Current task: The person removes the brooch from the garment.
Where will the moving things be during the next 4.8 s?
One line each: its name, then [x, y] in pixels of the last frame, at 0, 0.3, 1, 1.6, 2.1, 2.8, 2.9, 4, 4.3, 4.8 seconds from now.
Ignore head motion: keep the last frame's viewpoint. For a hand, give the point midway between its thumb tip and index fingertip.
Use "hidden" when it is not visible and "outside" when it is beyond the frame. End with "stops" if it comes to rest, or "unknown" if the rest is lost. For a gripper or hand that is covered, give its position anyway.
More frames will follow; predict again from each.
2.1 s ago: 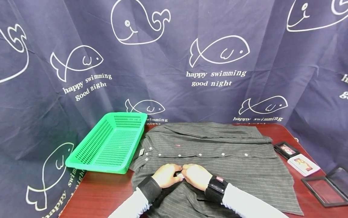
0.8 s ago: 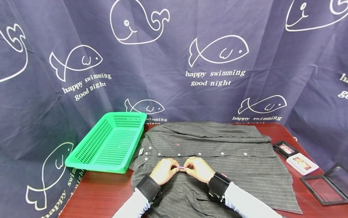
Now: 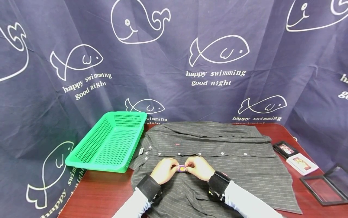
round purple brooch: [182, 168] [182, 168] [182, 169] [182, 170] [182, 172] [187, 165] [187, 164] [193, 152] [194, 151] [196, 148]
left hand: [182, 169] [182, 169] [182, 171] [181, 174] [181, 174] [182, 175] [182, 175] [182, 175] [182, 172] [185, 157]
right hand: [190, 170] [190, 169] [190, 170] [191, 172] [191, 173] [195, 166] [195, 165] [201, 153] [202, 152] [204, 150]

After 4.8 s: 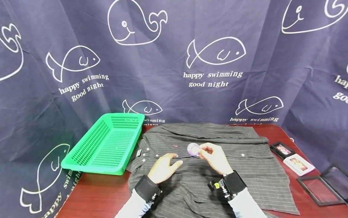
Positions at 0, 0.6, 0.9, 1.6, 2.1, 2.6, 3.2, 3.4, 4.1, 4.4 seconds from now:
round purple brooch: [194, 149] [195, 146] [190, 147] [186, 150] [186, 151] [185, 150] [187, 149] stops
left hand: [182, 158] [186, 149] stops
right hand: [202, 151] [203, 148] [199, 151] [196, 154] [194, 155] [196, 152] [195, 146] [192, 148] [192, 153] [192, 153]

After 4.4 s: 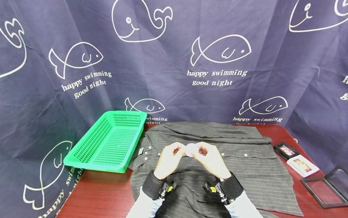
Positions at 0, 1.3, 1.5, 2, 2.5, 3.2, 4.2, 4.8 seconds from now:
round purple brooch: [191, 150] [192, 150] [192, 151] [192, 151] [191, 151] [191, 152] [195, 154] [211, 150]
right hand: [195, 152] [196, 152] [196, 152] [196, 153] [204, 146] [200, 154] [205, 157] [221, 154]

